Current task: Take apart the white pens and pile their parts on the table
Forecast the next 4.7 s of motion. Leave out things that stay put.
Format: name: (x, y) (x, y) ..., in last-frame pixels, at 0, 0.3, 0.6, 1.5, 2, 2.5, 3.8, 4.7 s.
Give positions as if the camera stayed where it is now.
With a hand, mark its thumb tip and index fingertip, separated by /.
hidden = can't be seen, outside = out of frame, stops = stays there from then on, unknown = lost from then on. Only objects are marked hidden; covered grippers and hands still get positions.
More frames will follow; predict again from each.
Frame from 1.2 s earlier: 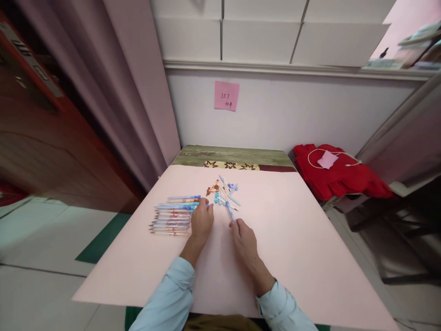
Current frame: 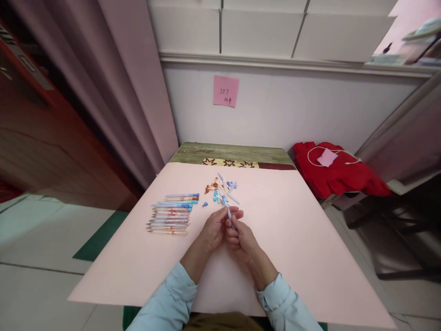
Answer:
thin white ink refill: hidden hidden hidden hidden (215, 210) (216, 214) (224, 209) (230, 212)
short blue pen tube: hidden hidden hidden hidden (201, 197) (199, 196) (226, 206) hidden
left hand: (229, 207)/(235, 210) (228, 205)/(232, 210) (228, 206)/(231, 208) (220, 205)/(224, 207) (210, 201)/(212, 202) (206, 199)/(207, 200) (232, 213)/(230, 213) (222, 213)/(223, 206)
right hand: (232, 212)/(230, 225) (229, 212)/(229, 227) (229, 218)/(226, 227) (227, 216)/(228, 226) (227, 218)/(232, 223) (237, 214)/(240, 212) (233, 214)/(232, 209) (246, 207)/(244, 207)

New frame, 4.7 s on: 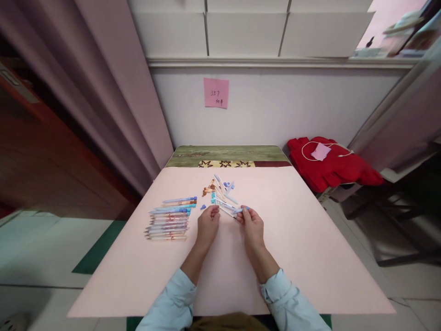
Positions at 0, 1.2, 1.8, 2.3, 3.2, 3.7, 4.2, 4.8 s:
short blue pen tube: hidden (225, 218) (219, 221) (205, 218) (215, 224) (212, 218) (222, 220) (209, 220)
left hand: (221, 214)/(220, 207) (224, 209)/(231, 211) (218, 208)/(222, 217) (204, 207)/(206, 205) (214, 212)/(216, 218) (209, 209)/(215, 210) (221, 212)/(224, 216) (212, 207)/(213, 207)
right hand: (243, 207)/(242, 207) (225, 219)/(226, 231) (222, 225)/(218, 236) (227, 223)/(225, 218) (219, 230)/(215, 237) (227, 219)/(226, 212) (223, 222)/(218, 228) (233, 220)/(233, 219)

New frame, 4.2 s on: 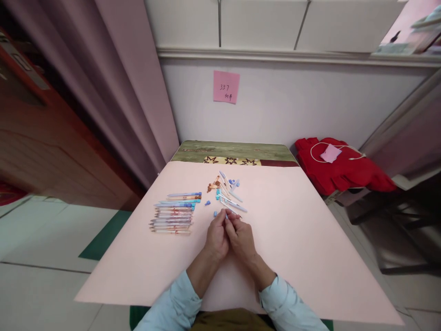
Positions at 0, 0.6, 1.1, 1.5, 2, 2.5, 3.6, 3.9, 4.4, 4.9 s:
white pen with blue top: (236, 207) (236, 207) (236, 207) (236, 207) (227, 196) hidden hidden hidden hidden hidden
pale blue pen with blue top: (185, 194) (185, 194) (185, 194) (185, 194) (185, 194) (185, 194) (203, 185) (228, 208) (234, 221) (230, 219)
thin white ink refill: (232, 211) (232, 211) (232, 211) (232, 211) (228, 197) hidden (231, 196) (248, 200) stops
short blue pen tube: (226, 217) (213, 216) (217, 211) (217, 211) (219, 202) hidden hidden hidden hidden hidden
left hand: (226, 210)/(229, 213) (217, 203)/(217, 204) (216, 223)/(210, 203) (213, 220)/(210, 206) (214, 204)/(219, 199) (215, 195)/(220, 190) (207, 189)/(207, 186) (230, 202)/(233, 204) (232, 209)/(236, 210) (231, 210)/(229, 215)
right hand: (227, 219)/(222, 225) (237, 218)/(238, 216) (239, 219)/(244, 202) (236, 218)/(241, 202) (232, 207)/(231, 204) (231, 198)/(231, 196) (241, 202)/(237, 207) (232, 215)/(229, 223) (235, 217)/(228, 228) (231, 224)/(233, 230)

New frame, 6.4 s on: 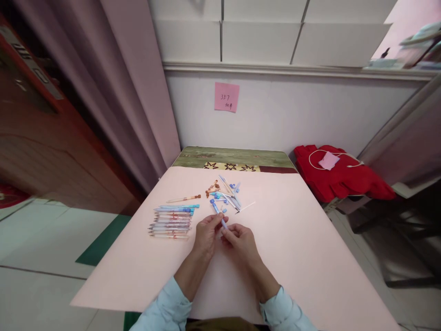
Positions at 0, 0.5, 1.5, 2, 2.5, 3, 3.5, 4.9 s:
pale blue pen with blue top: (223, 222) (226, 207) (228, 205) (236, 204) (235, 206) (240, 203) (238, 202) hidden
short blue pen tube: hidden hidden (208, 188) (204, 186) (219, 191) (233, 203) hidden (223, 206)
left hand: (223, 214)/(222, 218) (225, 197)/(228, 203) (218, 192)/(219, 194) (209, 191)/(211, 194) (220, 197)/(220, 196) (235, 205)/(234, 204) (228, 197)/(225, 212) (223, 198)/(225, 206)
right hand: (222, 229)/(224, 234) (229, 205)/(225, 216) (227, 206)/(231, 210) (239, 204)/(239, 210) (238, 208)/(237, 204) (239, 201)/(239, 206) (235, 202)/(234, 203) (223, 215)/(218, 223)

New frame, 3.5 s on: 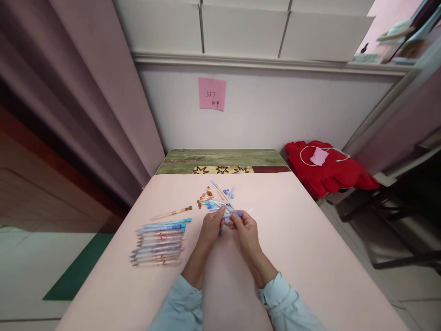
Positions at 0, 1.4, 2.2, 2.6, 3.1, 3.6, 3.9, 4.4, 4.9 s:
short blue pen tube: hidden (219, 219) (213, 212) (221, 213) (219, 216) (223, 215) (226, 215) (223, 216) (220, 217)
left hand: (224, 209)/(222, 226) (218, 210)/(221, 219) (209, 204)/(213, 204) (221, 208)/(224, 209) (217, 208)/(220, 211) (222, 208)/(226, 211) (223, 207)/(231, 206) (221, 209)/(227, 212) (220, 209)/(222, 212)
right hand: (233, 214)/(231, 215) (220, 230)/(215, 239) (228, 215)/(227, 212) (224, 215)/(222, 230) (221, 221)/(220, 217) (226, 214)/(226, 228) (229, 213)/(235, 228) (225, 217)/(223, 225) (221, 222)/(218, 222)

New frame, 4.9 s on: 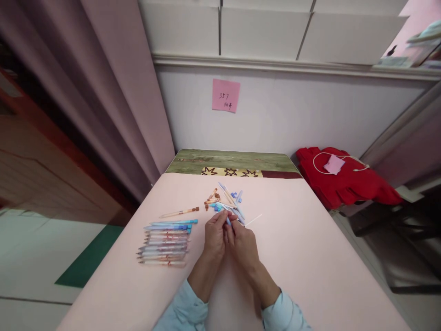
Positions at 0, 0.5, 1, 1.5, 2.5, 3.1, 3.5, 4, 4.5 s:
short blue pen tube: (228, 221) (207, 220) (235, 223) (238, 228) (211, 229) (217, 233) (222, 237) (213, 234) (228, 232)
left hand: (229, 212)/(231, 215) (211, 206)/(210, 207) (233, 215)/(239, 216) (237, 222)/(242, 222) (206, 219)/(206, 218) (227, 228)/(226, 228) (221, 227)/(220, 231) (209, 224)/(211, 223) (228, 226)/(233, 226)
right hand: (229, 226)/(226, 225) (245, 222)/(244, 226) (237, 225)/(235, 238) (240, 229)/(237, 239) (228, 232)/(225, 232) (227, 233)/(225, 241) (223, 240)/(223, 253) (234, 233)/(232, 227) (229, 232)/(227, 248)

